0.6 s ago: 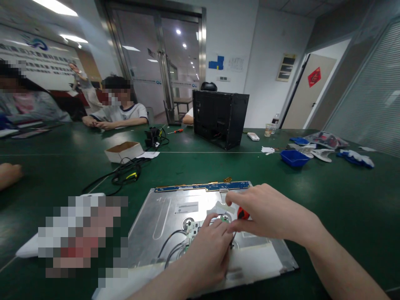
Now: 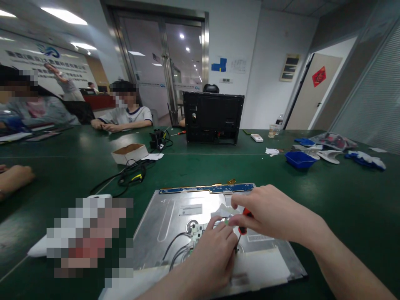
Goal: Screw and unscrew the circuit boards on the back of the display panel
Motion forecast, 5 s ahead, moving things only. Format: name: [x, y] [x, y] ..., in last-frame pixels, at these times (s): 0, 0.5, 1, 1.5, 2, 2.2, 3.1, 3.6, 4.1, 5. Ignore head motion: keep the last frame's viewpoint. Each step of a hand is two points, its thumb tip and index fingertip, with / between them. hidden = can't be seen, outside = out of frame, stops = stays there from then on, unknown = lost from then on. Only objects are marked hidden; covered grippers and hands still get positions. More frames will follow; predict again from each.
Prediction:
right hand: [233, 218]/[236, 213] [235, 223]/[236, 213] [241, 228]/[235, 216] [237, 227]/[233, 213] [236, 223]/[237, 213] [237, 221]/[238, 216] [238, 230]/[240, 221] [243, 230]/[242, 225] [247, 232]/[238, 223] [250, 233]/[241, 225]

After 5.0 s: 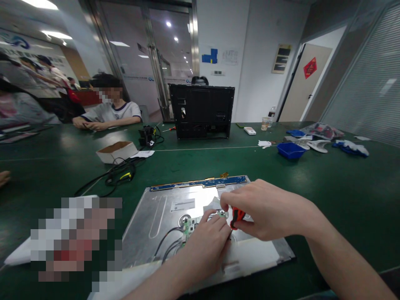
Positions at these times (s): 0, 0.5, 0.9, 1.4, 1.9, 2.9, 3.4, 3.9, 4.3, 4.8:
red-handled screwdriver: [236, 217] [236, 217] [236, 218] [235, 217] [235, 216] [236, 215] [236, 219] [238, 216] [237, 217] [249, 207]
right hand: [239, 224]/[230, 217] [240, 223]/[231, 217] [242, 224]/[231, 217] [234, 221]/[227, 215] [235, 221]/[228, 215] [230, 220]/[229, 213] [240, 224]/[230, 219] [236, 221]/[234, 214] [235, 222]/[231, 215] [246, 214]/[238, 203]

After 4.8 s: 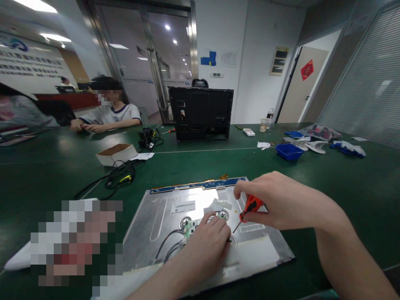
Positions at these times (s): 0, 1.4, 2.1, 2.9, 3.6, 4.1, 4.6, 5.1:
red-handled screwdriver: [249, 208] [274, 216] [298, 203] [335, 210] [305, 188] [301, 184] [324, 194] [323, 195]
metal-backed display panel: [197, 233] [229, 231] [276, 218] [290, 202] [303, 197] [307, 195] stops
green circuit board with grey cable: [205, 231] [240, 229] [284, 218] [302, 205] [309, 202] [312, 199] [317, 196] [316, 195]
right hand: [246, 216]/[238, 204] [268, 215]/[267, 217] [292, 201]/[292, 206] [324, 212]/[327, 214] [295, 190]/[300, 194] [295, 186]/[294, 188] [313, 200]/[313, 199] [309, 195]/[313, 200]

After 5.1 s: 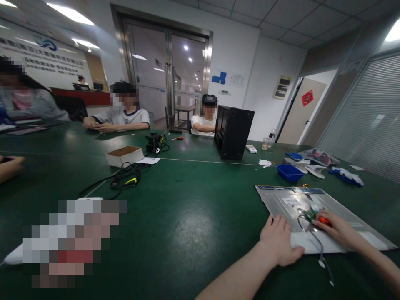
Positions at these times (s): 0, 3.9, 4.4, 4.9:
red-handled screwdriver: [324, 220] hidden [265, 261] [266, 276]
metal-backed display panel: [311, 217] [232, 254] [201, 252] [197, 247]
green circuit board with grey cable: [318, 219] [241, 260] [214, 261] [203, 252]
left hand: [308, 249]/[289, 221] [211, 218]/[216, 219] [187, 225]/[195, 219] [171, 215]/[188, 211]

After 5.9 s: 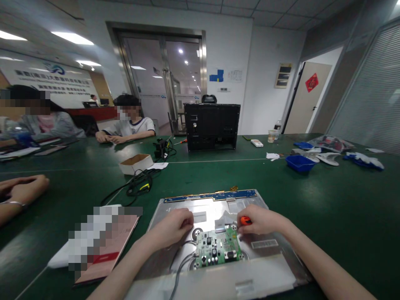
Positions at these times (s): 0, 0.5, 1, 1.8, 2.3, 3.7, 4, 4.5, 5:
red-handled screwdriver: [246, 221] [243, 227] [243, 228] [244, 225] [246, 222] stops
left hand: [189, 226]/[190, 231] [189, 227]/[193, 231] [198, 224]/[200, 226] [195, 220]/[198, 223] [194, 221]/[196, 224] [191, 248]/[195, 253] [190, 253]/[195, 255] stops
right hand: [240, 234]/[241, 232] [242, 237]/[242, 238] [243, 237]/[241, 240] [242, 231]/[239, 232] [243, 236]/[240, 227] [244, 228]/[241, 229] stops

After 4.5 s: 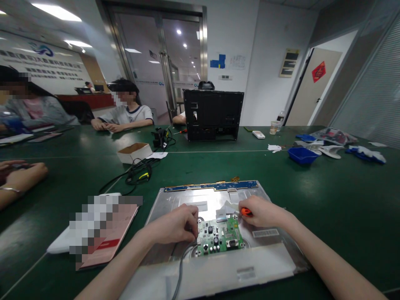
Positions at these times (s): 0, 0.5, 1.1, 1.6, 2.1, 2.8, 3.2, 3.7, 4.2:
red-handled screwdriver: [246, 212] [246, 212] [246, 210] [246, 211] [246, 205] [207, 203] [219, 206] [207, 236] [217, 204]
green circuit board with grey cable: [219, 236] [219, 236] [219, 236] [219, 236] [219, 236] [219, 236] [219, 236] [219, 237] [218, 216]
left hand: [193, 241]/[196, 245] [192, 242]/[196, 246] [193, 240]/[195, 246] [193, 219]/[193, 223] [197, 207]/[198, 211] stops
right hand: [246, 217]/[243, 219] [245, 217]/[242, 218] [245, 217]/[243, 218] [246, 216]/[245, 218] [245, 211]/[243, 213] [205, 209]/[201, 209] [216, 219]/[217, 213] [205, 258]/[204, 229] [209, 220]/[211, 215]

